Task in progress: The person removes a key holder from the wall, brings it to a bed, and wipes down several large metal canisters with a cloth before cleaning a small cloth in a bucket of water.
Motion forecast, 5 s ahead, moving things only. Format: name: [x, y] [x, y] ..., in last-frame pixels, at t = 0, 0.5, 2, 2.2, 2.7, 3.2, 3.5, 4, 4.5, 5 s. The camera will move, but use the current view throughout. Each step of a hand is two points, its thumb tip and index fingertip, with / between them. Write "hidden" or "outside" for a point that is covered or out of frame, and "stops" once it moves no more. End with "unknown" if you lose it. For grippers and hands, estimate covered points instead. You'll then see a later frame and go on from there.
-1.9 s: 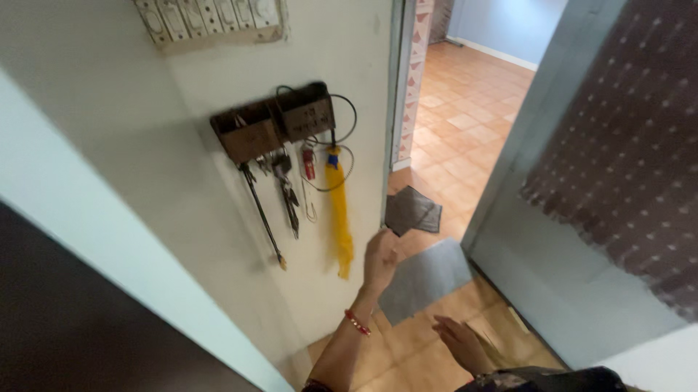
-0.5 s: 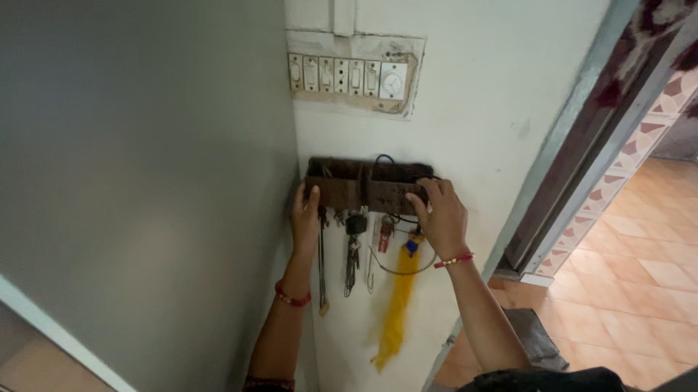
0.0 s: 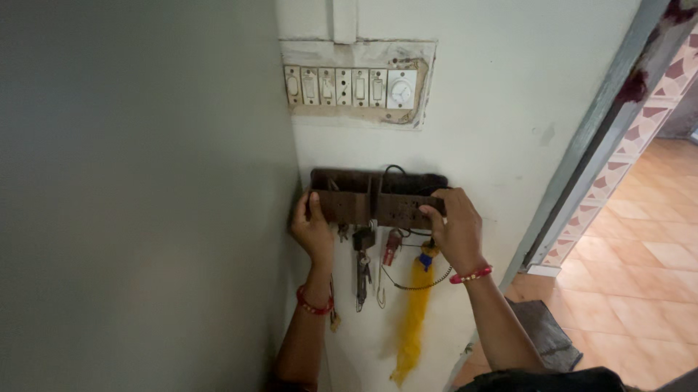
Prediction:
brown wooden key holder: [376, 200] [375, 201] [368, 222] [367, 232] [369, 256] [371, 258] [374, 258] [369, 261] [371, 274] [382, 284]
yellow tassel with black loop: [414, 310] [414, 310] [414, 310] [414, 310] [414, 310] [414, 310] [414, 310] [414, 330] [413, 330] [418, 333]
key bunch with black fob: [363, 255] [363, 258] [366, 277] [363, 288] [364, 307] [367, 320] [363, 321] [363, 320] [362, 337] [377, 337]
red keychain: [392, 248] [393, 252] [402, 265] [399, 271] [400, 286] [404, 300] [405, 301] [402, 301] [401, 313] [412, 315]
black cord loop: [399, 180] [399, 181] [393, 199] [390, 206] [392, 229] [392, 231] [392, 232] [391, 235] [417, 246] [417, 243]
black lanyard with pendant: [333, 299] [332, 312] hidden hidden hidden [342, 361] [339, 358] [338, 364] [338, 370] outside
left hand: [315, 196]/[313, 190] [312, 200]/[308, 192] [306, 237]/[303, 229] [305, 251]/[305, 245] [318, 285]/[309, 279] [313, 273]/[307, 258] [309, 272]/[309, 258] [304, 276]/[304, 261] [307, 287]/[307, 274] [323, 311]/[316, 297]
right hand: [423, 206]/[436, 197] [423, 208]/[437, 199] [427, 224]/[439, 210] [422, 228]/[435, 213] [427, 243]/[437, 228] [423, 246]/[432, 232] [440, 198]/[447, 193] [418, 192]/[420, 184] [431, 195]/[433, 186] [420, 187]/[411, 185]

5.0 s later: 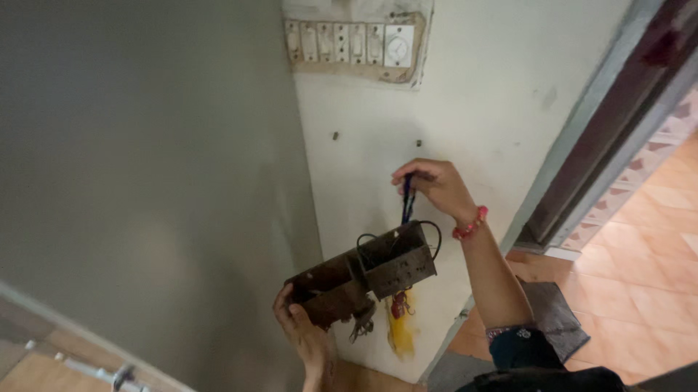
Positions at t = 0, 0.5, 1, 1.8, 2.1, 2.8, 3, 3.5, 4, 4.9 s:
brown wooden key holder: [360, 277] [296, 344] outside hidden hidden hidden hidden hidden outside outside
yellow tassel with black loop: [400, 324] [366, 300] outside outside outside outside hidden hidden hidden hidden
key bunch with black fob: [363, 320] outside outside hidden hidden hidden hidden hidden hidden outside
red keychain: [398, 305] [343, 344] outside outside outside outside outside outside outside hidden
black cord loop: [401, 238] [314, 288] outside outside outside hidden hidden hidden hidden hidden
black lanyard with pendant: [307, 379] outside outside hidden hidden hidden hidden hidden hidden hidden
left hand: [290, 301]/[289, 284] outside outside unknown
right hand: [409, 179]/[399, 177] [351, 217]/[339, 217] outside outside unknown

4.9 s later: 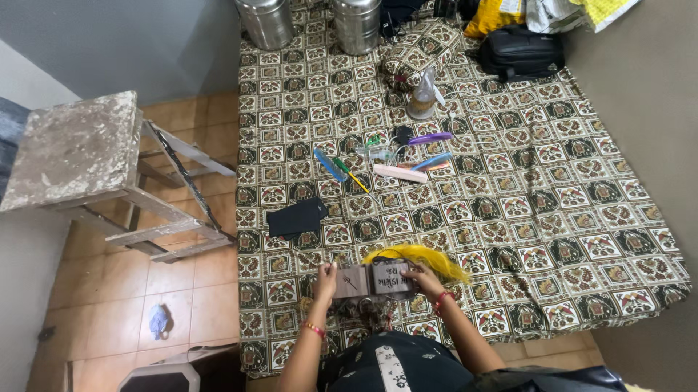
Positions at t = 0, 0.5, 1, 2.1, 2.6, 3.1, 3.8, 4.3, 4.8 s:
brown wooden key holder: [371, 281] [374, 280] [374, 282] [376, 284] [375, 280] [366, 273] [359, 231] [337, 218] [326, 216]
key bunch with black fob: [376, 311] [370, 305] [373, 299] [383, 298] [381, 279] [379, 261] [379, 274] stops
red keychain: hidden hidden [395, 293] [399, 286] [402, 282] [390, 273] hidden hidden [383, 232]
black cord loop: hidden hidden hidden hidden hidden hidden [393, 207] [379, 180] [361, 176]
left hand: [335, 261]/[327, 264] [346, 258]/[340, 271] [348, 261]/[347, 269] [344, 274]/[357, 284] [342, 270]/[351, 280] [334, 261]/[344, 269] [336, 253]/[321, 240] [291, 248]/[292, 237] [287, 248]/[276, 236]
right hand: [401, 271]/[404, 263] [397, 259]/[400, 263] [397, 258]/[402, 270] [393, 255]/[397, 249] [398, 262]/[392, 251] [391, 251]/[391, 250] [401, 225]/[398, 212] [379, 232]/[379, 219] [369, 228]/[368, 229]

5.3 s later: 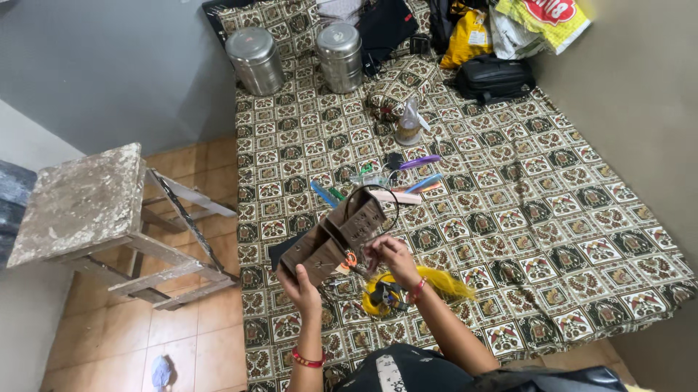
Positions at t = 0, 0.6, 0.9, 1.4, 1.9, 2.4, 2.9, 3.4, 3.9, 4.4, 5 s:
brown wooden key holder: [333, 237] [334, 240] [334, 238] [357, 257] [378, 267] [373, 267] [373, 281] [374, 285] [381, 273] [355, 232] [358, 231]
red keychain: [371, 261] [411, 262] stops
black cord loop: [377, 201] [395, 207] [423, 227] hidden hidden hidden hidden hidden hidden hidden hidden
small blue item: hidden hidden hidden [396, 233] [417, 227] [435, 221] hidden hidden hidden [400, 259] [400, 259]
left hand: [297, 267]/[288, 258] [294, 265]/[286, 255] [301, 260]/[291, 252] [324, 288]/[311, 267] [382, 308]/[357, 285] [369, 296]/[342, 277] [381, 301]/[357, 274] [384, 306]/[363, 280] [383, 297]/[361, 274] [325, 255]/[324, 257] [327, 251]/[322, 254]
right hand: [378, 247]/[374, 247] [403, 214]/[396, 215] [441, 216]/[433, 217] [441, 240]/[444, 232] [400, 238]/[405, 232] [428, 222]/[433, 218] [379, 282]/[379, 276] [380, 286]/[375, 260] [388, 275]/[383, 267] [372, 276]/[373, 272] [360, 280]/[371, 283]

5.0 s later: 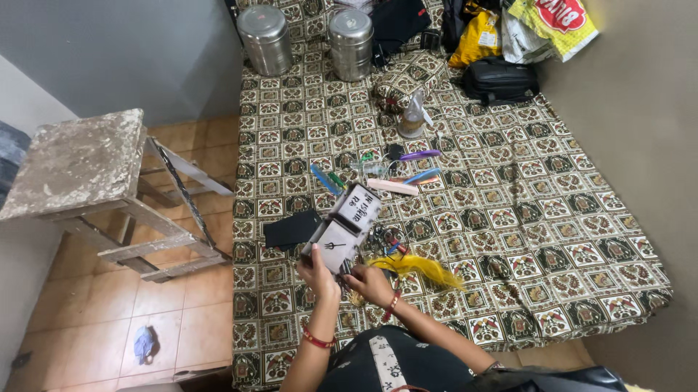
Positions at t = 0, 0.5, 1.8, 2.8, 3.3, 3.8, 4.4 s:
brown wooden key holder: [345, 229] [308, 217] [346, 209] [345, 213] [338, 208] [340, 203] [351, 209]
black lanyard with pendant: [347, 272] [343, 274] [348, 270] [343, 269] [345, 274] [350, 289] [352, 286]
left hand: [313, 248]/[307, 252] [274, 240]/[279, 243] [325, 235]/[306, 231] [321, 237]/[304, 234] [313, 236]/[302, 235] [312, 237]/[300, 233] [320, 243]/[303, 233]
right hand: [346, 277]/[357, 281] [371, 294]/[370, 288] [343, 262]/[346, 258] [337, 269]/[345, 259] [345, 274]/[341, 274] [347, 269]/[350, 257] [338, 273]/[345, 268]

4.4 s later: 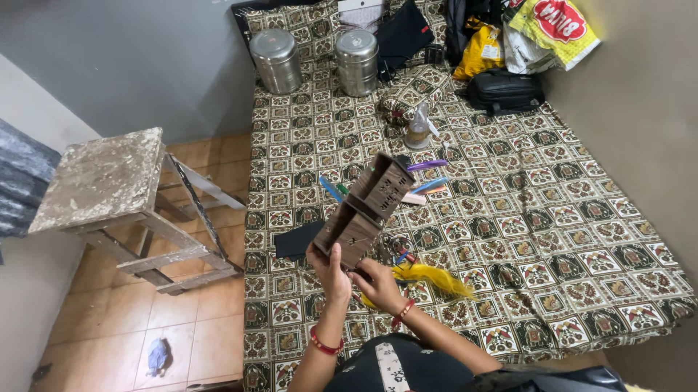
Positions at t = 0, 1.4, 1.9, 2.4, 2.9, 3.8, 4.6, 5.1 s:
brown wooden key holder: [363, 212] [343, 204] [349, 214] [348, 225] [334, 227] [333, 231] [340, 236] [302, 245]
black lanyard with pendant: [365, 289] [381, 317] stops
left hand: [333, 247]/[317, 237] [304, 248]/[302, 238] [313, 258]/[302, 248] [308, 251]/[301, 246] [291, 252]/[284, 250] [302, 260]/[285, 257] [307, 275]/[292, 270] [272, 290]/[257, 288]
right hand: [352, 276]/[359, 270] [364, 251]/[361, 234] [372, 239]/[367, 241] [370, 241]/[372, 240] [382, 247]/[385, 243] [371, 243]/[368, 245] [363, 251]/[363, 243] [407, 262]/[405, 259]

